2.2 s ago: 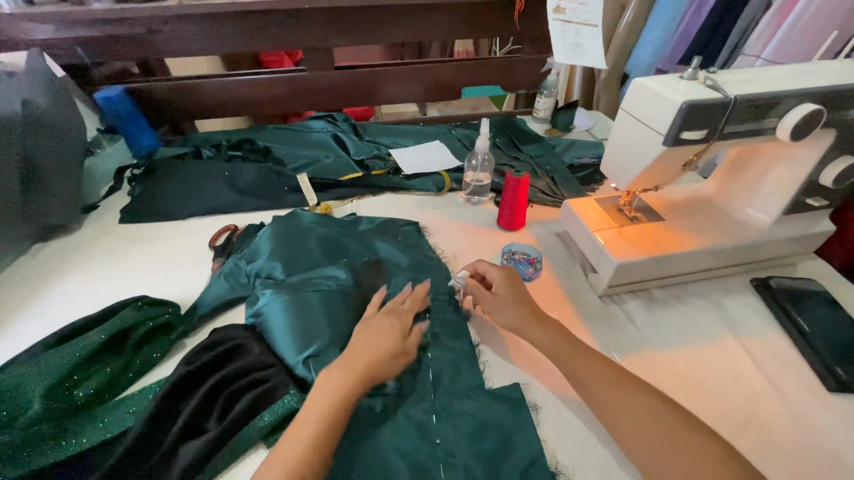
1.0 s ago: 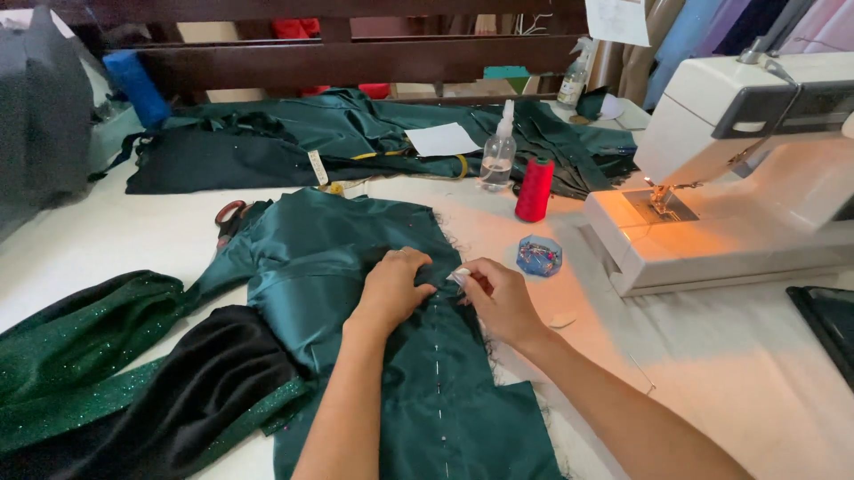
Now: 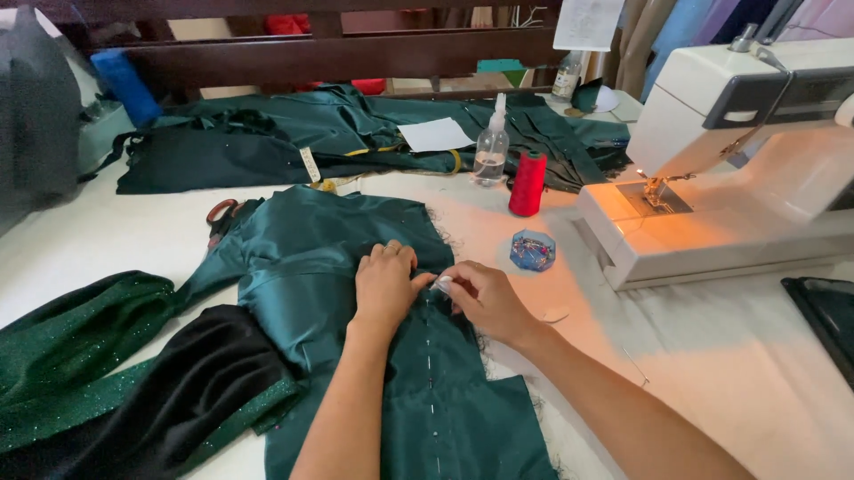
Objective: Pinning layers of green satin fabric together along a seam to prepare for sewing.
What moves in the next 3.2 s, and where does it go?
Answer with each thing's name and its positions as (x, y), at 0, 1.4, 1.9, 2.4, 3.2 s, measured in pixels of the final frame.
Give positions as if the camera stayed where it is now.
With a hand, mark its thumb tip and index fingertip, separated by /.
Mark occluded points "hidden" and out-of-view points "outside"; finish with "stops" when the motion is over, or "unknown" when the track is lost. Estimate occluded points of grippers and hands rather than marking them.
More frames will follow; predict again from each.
white tailor's chalk piece: (440, 283) (441, 314) (440, 323) (441, 335) (443, 359)
right hand: (446, 283)/(437, 283) (446, 308)/(441, 316) (445, 317)/(440, 326) (446, 331)/(445, 341) (447, 355)/(447, 364)

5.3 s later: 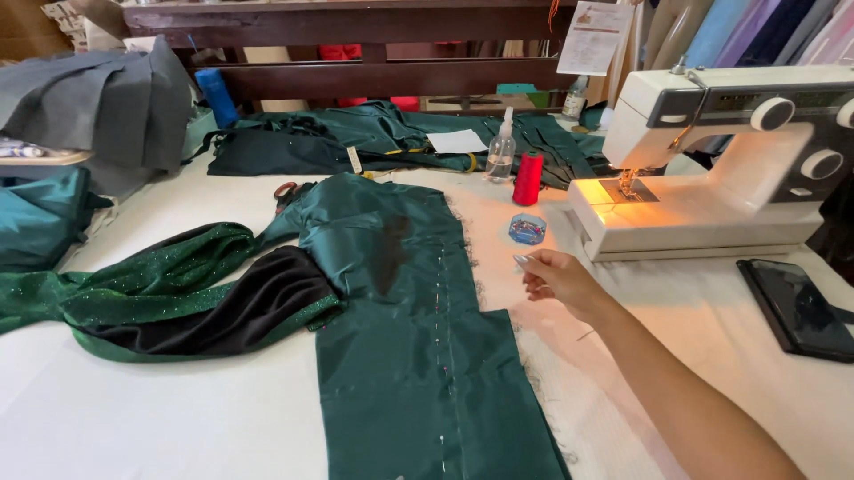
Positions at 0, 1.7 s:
green satin bodice with glittery velvet sleeve: (394, 307) (280, 386)
right hand: (522, 260)/(521, 269) (399, 284)/(423, 288)

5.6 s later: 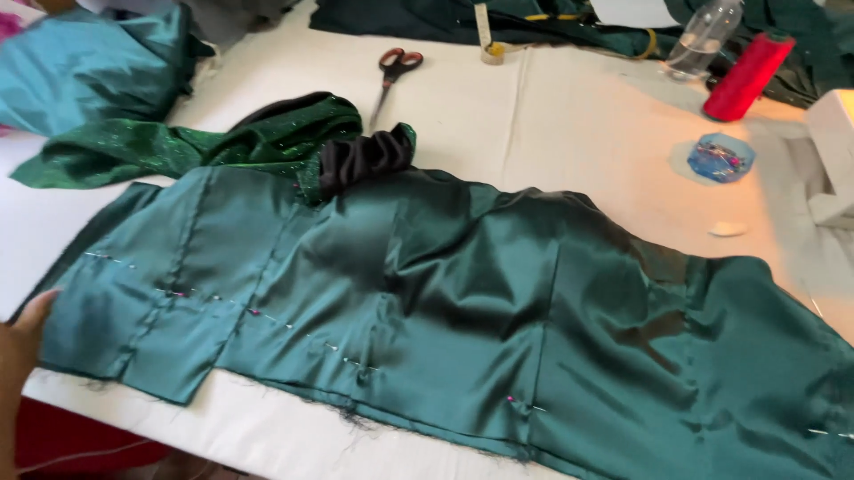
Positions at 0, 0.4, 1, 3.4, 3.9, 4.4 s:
left hand: (53, 288)/(62, 264) (444, 441)/(472, 412) (496, 432)/(509, 402) unknown

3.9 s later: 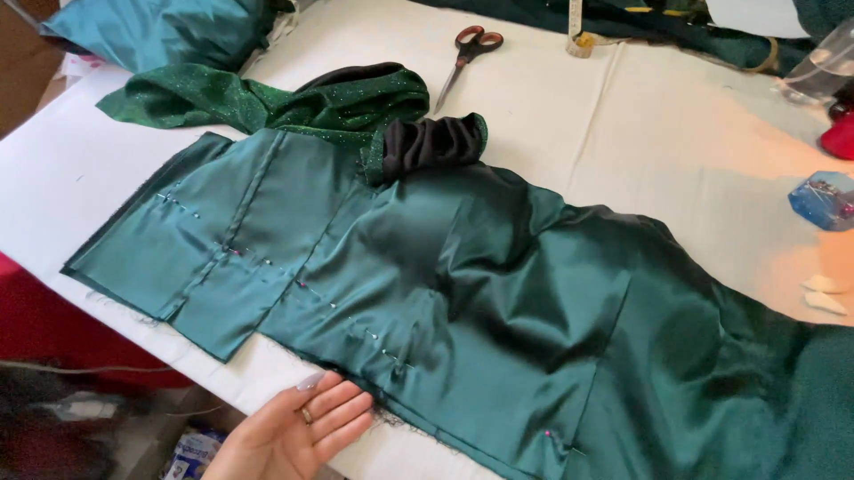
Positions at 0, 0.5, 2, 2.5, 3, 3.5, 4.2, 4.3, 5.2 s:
green satin bodice with glittery velvet sleeve: (494, 320) (501, 329) (495, 341) (492, 341) (495, 331) (490, 320) (489, 328) stops
sewing pin: hidden hidden (591, 402) (630, 412) (607, 447) (477, 380) (462, 394) (455, 393) (449, 397)
left hand: (306, 387)/(339, 380) (323, 401)/(339, 378) (314, 388)/(336, 389) (351, 362)/(364, 407) (389, 369)/(410, 357) (400, 353)/(420, 353) (388, 347)/(405, 338) stops

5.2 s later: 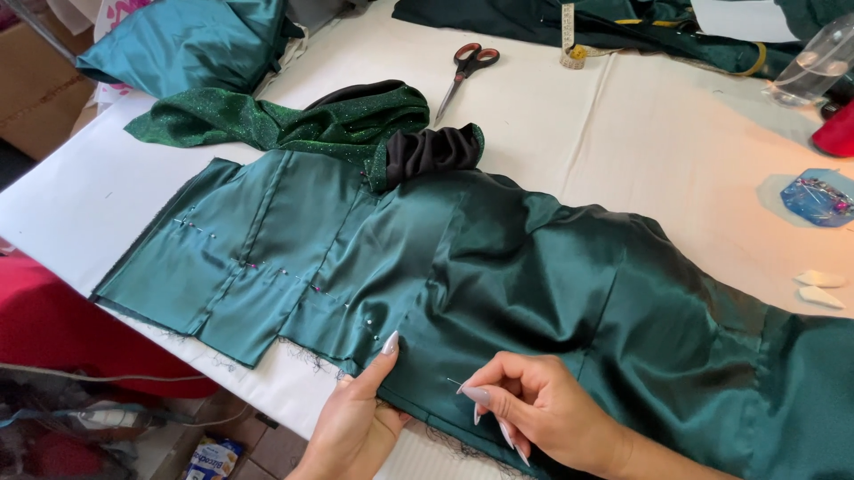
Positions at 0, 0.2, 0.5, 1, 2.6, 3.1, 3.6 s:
green satin bodice with glittery velvet sleeve: (487, 313) (487, 313) (489, 313) (481, 313) hidden hidden (511, 326)
right hand: (472, 392)/(471, 405) (471, 392)/(471, 405) (467, 389)/(465, 402) (454, 390)/(465, 384) (533, 312)/(540, 300) outside outside

